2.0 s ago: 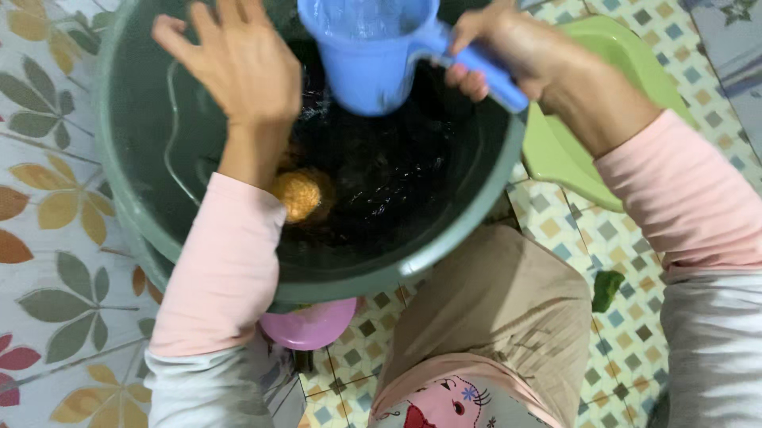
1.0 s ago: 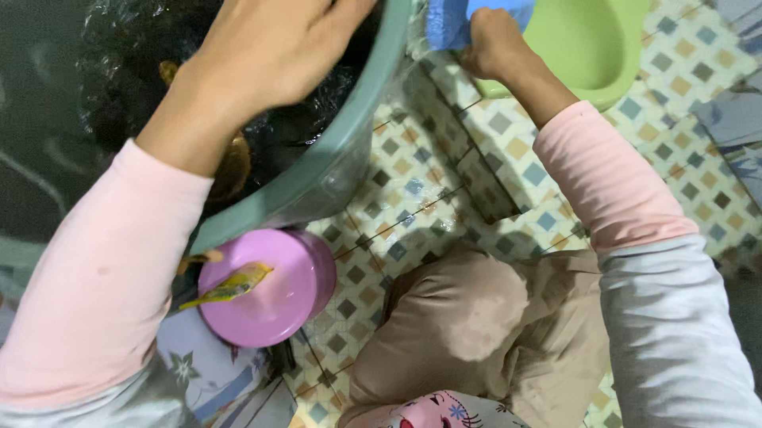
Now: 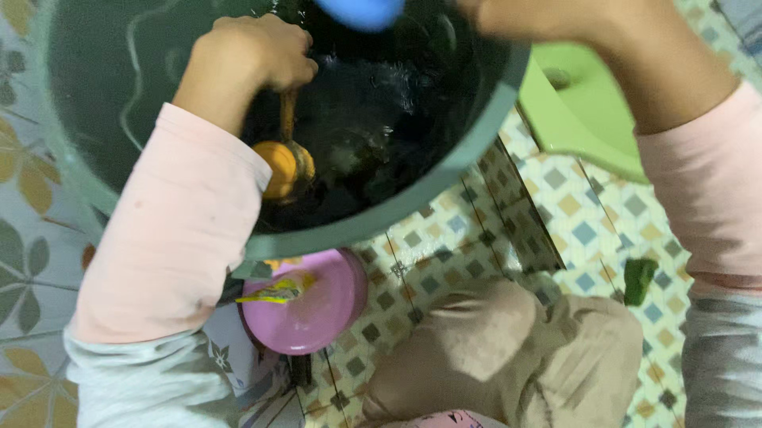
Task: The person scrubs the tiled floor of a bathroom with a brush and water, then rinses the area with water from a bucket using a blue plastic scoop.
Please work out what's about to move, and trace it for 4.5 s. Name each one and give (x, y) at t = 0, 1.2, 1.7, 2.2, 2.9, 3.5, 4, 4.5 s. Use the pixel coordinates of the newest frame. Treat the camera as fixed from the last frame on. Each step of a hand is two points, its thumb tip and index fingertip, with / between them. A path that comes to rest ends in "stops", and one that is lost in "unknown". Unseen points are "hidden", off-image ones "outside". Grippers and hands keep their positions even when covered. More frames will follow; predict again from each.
blue plastic scoop: (361, 10) (369, 92) outside outside (748, 332) outside (737, 243) (714, 257)
dark green scouring pad: (638, 281) (638, 281) (638, 281) (638, 281) (638, 281) (653, 262) (633, 261) hidden
left hand: (310, 68)/(298, 51) outside unknown
right hand: (468, 58)/(474, 38) (453, 55)/(460, 99) outside outside (737, 385)/(735, 381) (719, 283)/(722, 285) (648, 263)/(638, 258) (588, 260)/(589, 257)

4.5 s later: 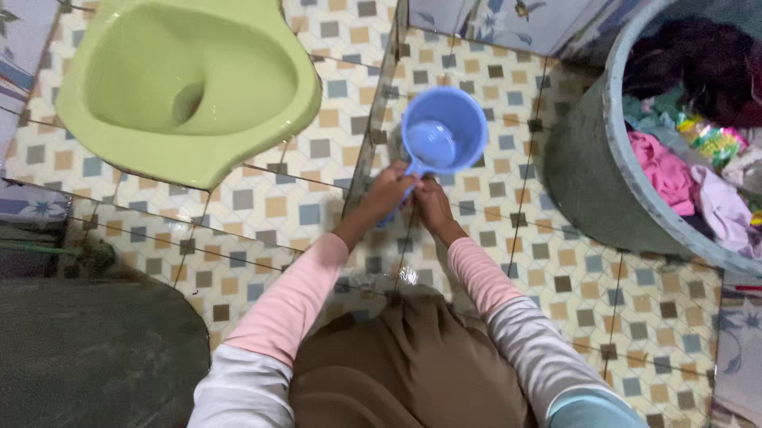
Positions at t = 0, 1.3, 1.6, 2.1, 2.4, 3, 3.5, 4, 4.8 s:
blue plastic scoop: (442, 133) (520, 214) (529, 208) (580, 209) stops
dark green scouring pad: hidden (587, 271) (503, 252) (518, 249) (527, 248) (524, 275) (559, 285) (604, 308) (560, 319)
left hand: (418, 178)/(417, 176) (463, 230)/(460, 213) (468, 227)/(467, 203) (514, 260)/(533, 244) (520, 291)/(534, 291) (509, 288)/(528, 291) (513, 286)/(523, 289) (506, 289)/(518, 292) (517, 298)/(528, 299)
right hand: (415, 197)/(413, 193) (577, 280)/(583, 272) (504, 270)/(507, 264) (577, 275)/(591, 264) (535, 273)/(538, 262) (519, 293)/(535, 273) (544, 304)/(560, 284) (577, 303)/(589, 294) (553, 332)/(548, 320)

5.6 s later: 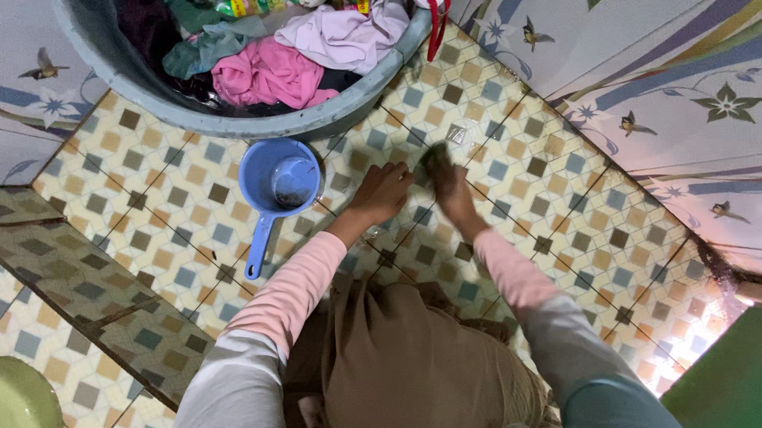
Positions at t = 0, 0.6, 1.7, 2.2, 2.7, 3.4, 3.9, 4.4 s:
dark green scouring pad: (436, 162) (522, 136) (571, 137) (480, 81) (534, 122) (488, 70) (486, 78) (486, 65)
left hand: (402, 195)/(410, 181) (408, 199)/(414, 185) (407, 193)/(417, 176) (401, 196)/(411, 178) (394, 190)/(401, 176) (391, 183)/(400, 171) stops
right hand: (437, 177)/(440, 152) (514, 145)/(510, 138) (560, 148)/(558, 136) (480, 97)/(477, 84) (512, 133)/(528, 116) (469, 96)/(474, 69) (488, 92)/(481, 75) (488, 88)/(485, 65)

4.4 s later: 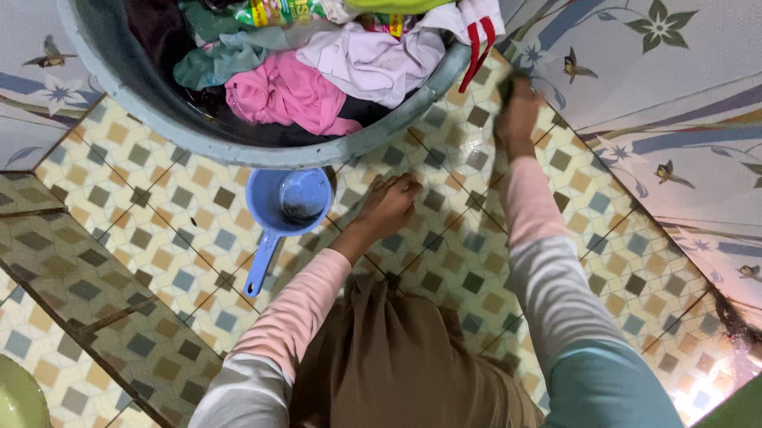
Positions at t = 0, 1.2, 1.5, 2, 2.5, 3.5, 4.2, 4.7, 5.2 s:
dark green scouring pad: (514, 86) (565, 153) (610, 204) (549, 156) (568, 151) hidden hidden hidden hidden
left hand: (408, 206)/(418, 190) (412, 209)/(421, 195) (414, 214)/(424, 197) (418, 212)/(427, 196) (422, 211)/(432, 187) (419, 204)/(430, 181) (416, 200)/(429, 178) (416, 194)/(425, 174) (414, 192)/(424, 170)
right hand: (513, 109)/(513, 86) (564, 160)/(562, 150) (601, 200)/(624, 196) (552, 173)/(553, 154) (572, 153)/(561, 152) (480, 66)/(478, 64) (479, 74)/(482, 69) (422, 177)/(414, 155) (428, 111)/(433, 97)

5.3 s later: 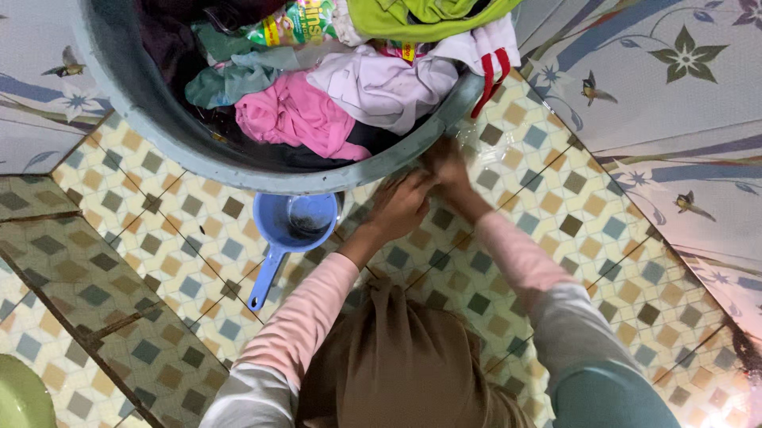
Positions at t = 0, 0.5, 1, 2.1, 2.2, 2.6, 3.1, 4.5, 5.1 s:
dark green scouring pad: hidden hidden (495, 102) hidden hidden (519, 95) (443, 196) (396, 185) (396, 196)
left hand: (425, 201)/(436, 178) (424, 201)/(436, 177) (425, 199)/(435, 175) (427, 197)/(435, 178) (427, 196)/(435, 175) (426, 198)/(437, 176) (426, 211)/(431, 192) (332, 204)/(317, 172) (308, 211)/(293, 182)
right hand: (428, 154)/(431, 136) (444, 114)/(449, 94) (493, 121)/(483, 105) (440, 127)/(439, 112) (435, 163)/(430, 145) (520, 118)/(510, 95) (438, 213)/(437, 206) (410, 209)/(398, 186) (398, 223)/(391, 203)

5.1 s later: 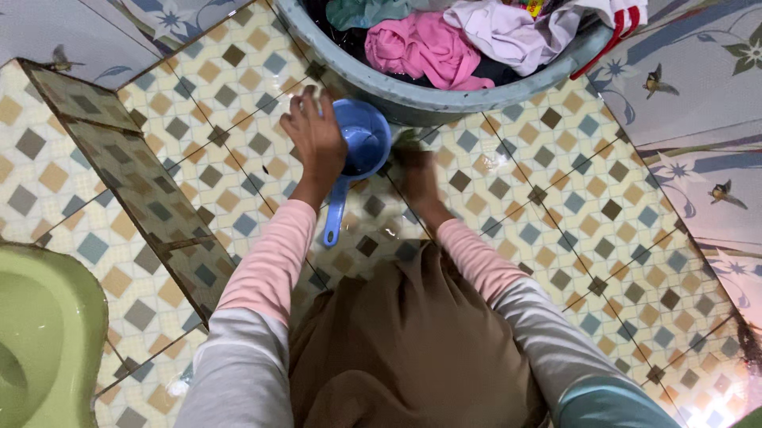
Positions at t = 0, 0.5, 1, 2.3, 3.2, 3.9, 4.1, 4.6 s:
dark green scouring pad: (406, 143) (434, 128) (454, 125) (476, 174) (458, 178) (433, 184) stops
left hand: (331, 129)/(324, 93) (382, 158)/(390, 135) (389, 168)/(397, 150) (404, 174)/(412, 161) stops
right hand: (405, 171)/(401, 149) (443, 144)/(433, 128) (450, 152)/(450, 126) (475, 196)/(475, 176) (455, 201)/(456, 182) (438, 203)/(432, 188) (437, 198)/(433, 183) (431, 203)/(434, 190)

